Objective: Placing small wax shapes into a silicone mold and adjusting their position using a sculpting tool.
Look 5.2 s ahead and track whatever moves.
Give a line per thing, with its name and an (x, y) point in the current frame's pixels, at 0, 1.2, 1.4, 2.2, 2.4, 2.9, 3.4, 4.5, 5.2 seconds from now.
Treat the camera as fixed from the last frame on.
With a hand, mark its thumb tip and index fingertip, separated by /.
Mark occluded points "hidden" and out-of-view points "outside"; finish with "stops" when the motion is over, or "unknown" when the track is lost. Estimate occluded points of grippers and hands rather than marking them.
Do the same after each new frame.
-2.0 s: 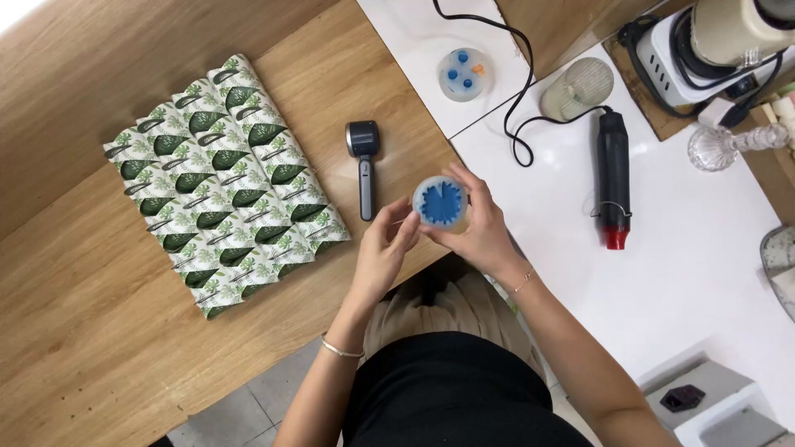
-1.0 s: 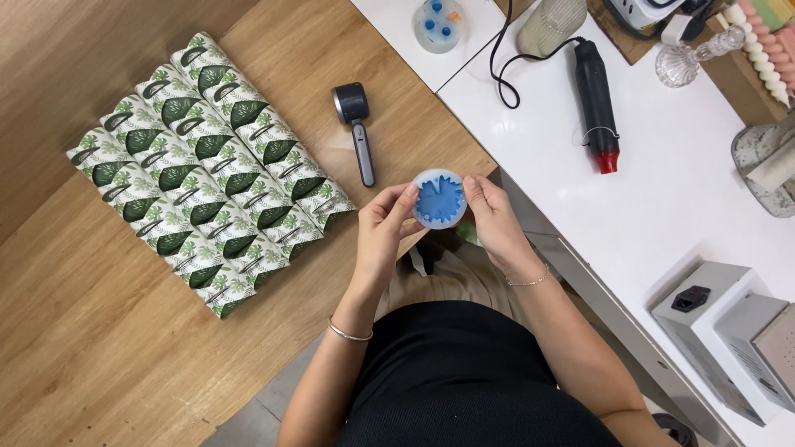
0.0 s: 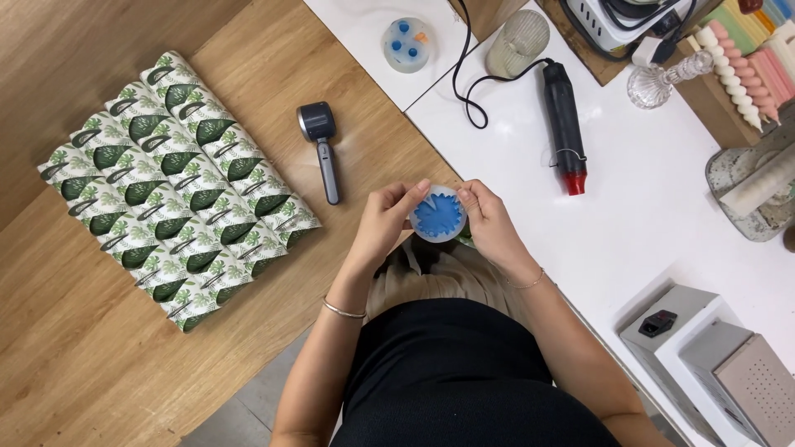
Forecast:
round translucent silicone flower mold: (437, 214) (459, 191) (468, 196) (490, 196) stops
blue wax flower: (437, 215) (461, 193) (470, 199) (491, 197) stops
left hand: (424, 183)/(431, 198) (453, 183)/(453, 188) (458, 187)/(464, 195) (469, 176)/(482, 195) (469, 174)/(487, 192) (467, 173)/(490, 185) (467, 173)/(490, 184) (464, 170)/(481, 192) (461, 174)/(484, 189)
right hand: (461, 188)/(453, 203) (488, 179)/(470, 182) (500, 180)/(479, 188) (526, 179)/(500, 189) (523, 181)/(497, 186) (518, 183)/(496, 185) (517, 184)/(498, 179) (517, 196)/(493, 195) (521, 195)/(515, 179)

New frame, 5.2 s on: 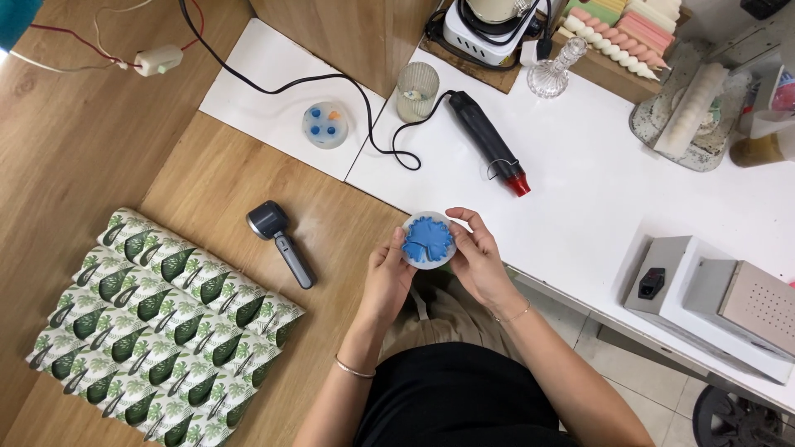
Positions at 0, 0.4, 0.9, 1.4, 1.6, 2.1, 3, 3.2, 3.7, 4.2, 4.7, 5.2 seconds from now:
round translucent silicone flower mold: (429, 240) (425, 240) (407, 229) (398, 232) (400, 235) (401, 232) (408, 228) (420, 221) (420, 225) (419, 225) (413, 232) (410, 223)
blue wax flower: (429, 238) (426, 238) (413, 228) (411, 231) (411, 232) (400, 226) (407, 226) (420, 221) (429, 218) (429, 218) (426, 230) (456, 199)
small blue wax fragment: hidden hidden hidden hidden hidden (424, 223) (468, 173) stops
left hand: (394, 229)/(422, 233) (393, 230)/(417, 231) (387, 233)/(404, 230) (390, 240)/(400, 232) (395, 241)/(405, 239) (393, 236)/(399, 239) (388, 232)/(401, 232) (402, 225)/(412, 225) (408, 229)/(421, 227) (409, 227)/(415, 231) (399, 226)/(406, 221) (390, 216)/(404, 218)
right hand: (454, 228)/(445, 215) (454, 228)/(439, 219) (402, 260)/(415, 214) (402, 254)/(409, 217) (407, 250)/(410, 224) (423, 230)/(420, 222) (461, 187)/(464, 179) (426, 233)/(424, 195) (426, 233)/(424, 196) (425, 232)/(426, 204) (424, 240)/(424, 213) (461, 194)/(446, 186)

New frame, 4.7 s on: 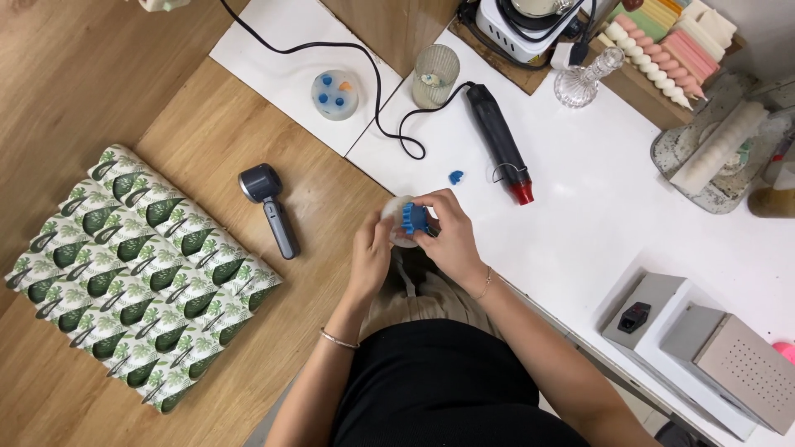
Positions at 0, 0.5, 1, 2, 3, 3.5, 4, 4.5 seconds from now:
round translucent silicone flower mold: (400, 221) (398, 211) (356, 245) (388, 253) (389, 255) (392, 251) (391, 242) (371, 263)
blue wax flower: (415, 219) (450, 193) (470, 180) (442, 154) stops
small blue wax fragment: (456, 176) (456, 176) (456, 176) (461, 172) (454, 154) (450, 155) hidden hidden
left hand: (386, 213)/(395, 208) (378, 202)/(394, 204) (335, 242)/(351, 241) (368, 251)/(383, 250) (370, 256)/(385, 254) (372, 253)/(385, 250) (368, 248)/(374, 238) (360, 258)/(358, 251)
right hand: (410, 230)/(414, 204) (456, 190)/(443, 178) (490, 164)/(471, 167) (459, 187)/(464, 172) (455, 164)/(459, 147) (462, 161)/(461, 145) (408, 227)/(401, 213) (373, 249)/(368, 239)

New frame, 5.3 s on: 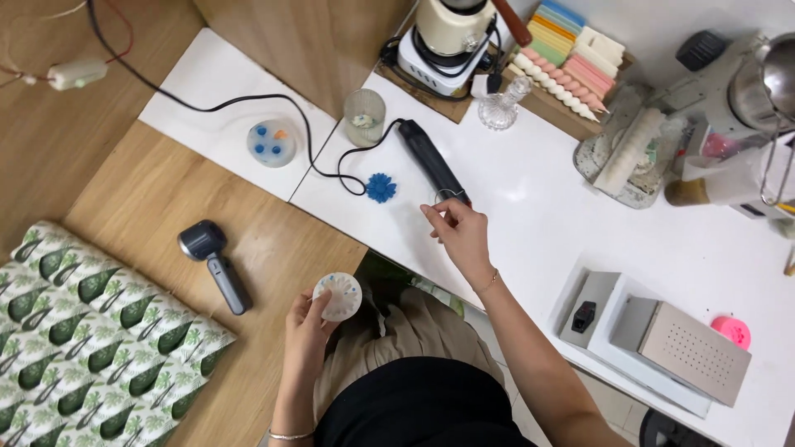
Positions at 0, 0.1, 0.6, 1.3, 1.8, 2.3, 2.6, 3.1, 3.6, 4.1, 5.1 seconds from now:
round translucent silicone flower mold: (337, 297) (342, 292) (420, 259) (399, 257) (328, 370) outside outside outside (332, 330) (370, 301) (406, 283)
ribbed glass cup with wax scraps: (364, 117) (364, 117) (364, 117) (364, 117) (364, 117) (364, 117) (364, 117) (364, 117) (358, 136) (419, 257) (420, 250)
left hand: (324, 292)/(329, 287) (328, 288)/(333, 282) (409, 248)/(409, 241) (322, 300)/(338, 308) (329, 410)/(279, 382) outside outside outside/(197, 439) (369, 342)/(308, 303) (339, 294)/(351, 275) (409, 282)/(399, 256)
right hand: (426, 212)/(430, 217) (436, 211)/(438, 220) (436, 247)/(429, 238) (420, 246)/(407, 237) (341, 348)/(326, 338) outside outside (362, 244)/(381, 210) (352, 153)/(365, 106) (407, 281)/(423, 235) (414, 265)/(412, 258)

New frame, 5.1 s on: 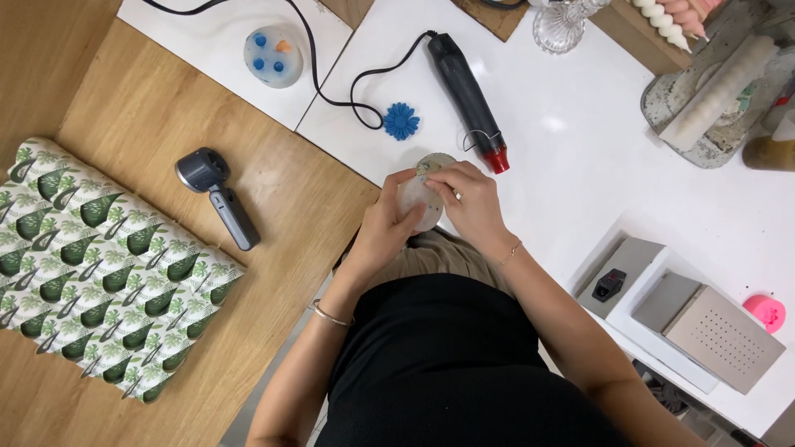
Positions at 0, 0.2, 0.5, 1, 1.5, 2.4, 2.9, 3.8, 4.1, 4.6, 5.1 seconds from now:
round translucent silicone flower mold: (419, 205) (421, 205) (417, 204) (419, 203) (424, 204) (427, 211) (429, 212) (428, 206) (427, 206) (424, 205) (417, 189)
right hand: (431, 184)/(429, 176) (433, 183)/(432, 176) (441, 177)/(438, 174) (441, 167)/(444, 166) (426, 175)/(426, 173) (435, 187)/(432, 185) (433, 187)/(430, 187) (437, 178)/(437, 177) (433, 182)/(430, 174) (439, 176)/(436, 168) (431, 196)/(433, 186)

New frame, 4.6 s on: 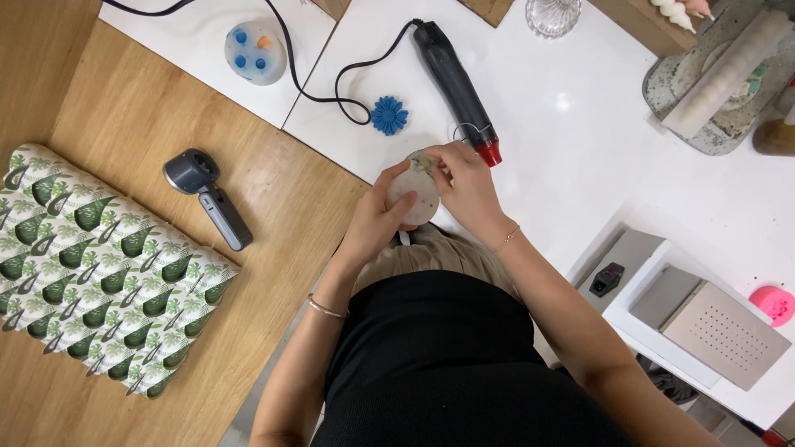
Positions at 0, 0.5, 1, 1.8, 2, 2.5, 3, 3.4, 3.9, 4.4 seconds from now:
round translucent silicone flower mold: (412, 199) (404, 183) (401, 181) (406, 178) (401, 175) (399, 168) (404, 171) (401, 187) (410, 202) (404, 198)
left hand: (414, 195)/(410, 163) (403, 186)/(393, 155) (399, 184)/(386, 159) (406, 187)/(390, 153) (403, 185)/(385, 153) (381, 170)/(374, 148) (389, 174)/(383, 150) (391, 177)/(391, 156) (409, 186)/(408, 165) (400, 182)/(399, 161)
right hand: (427, 168)/(424, 159) (419, 190)/(420, 180) (425, 178)/(428, 175) (428, 175)/(431, 170) (442, 174)/(443, 162) (437, 174)/(437, 167) (415, 189)/(420, 186) (437, 177)/(436, 165) (416, 180)/(417, 174) (431, 175)/(432, 167)

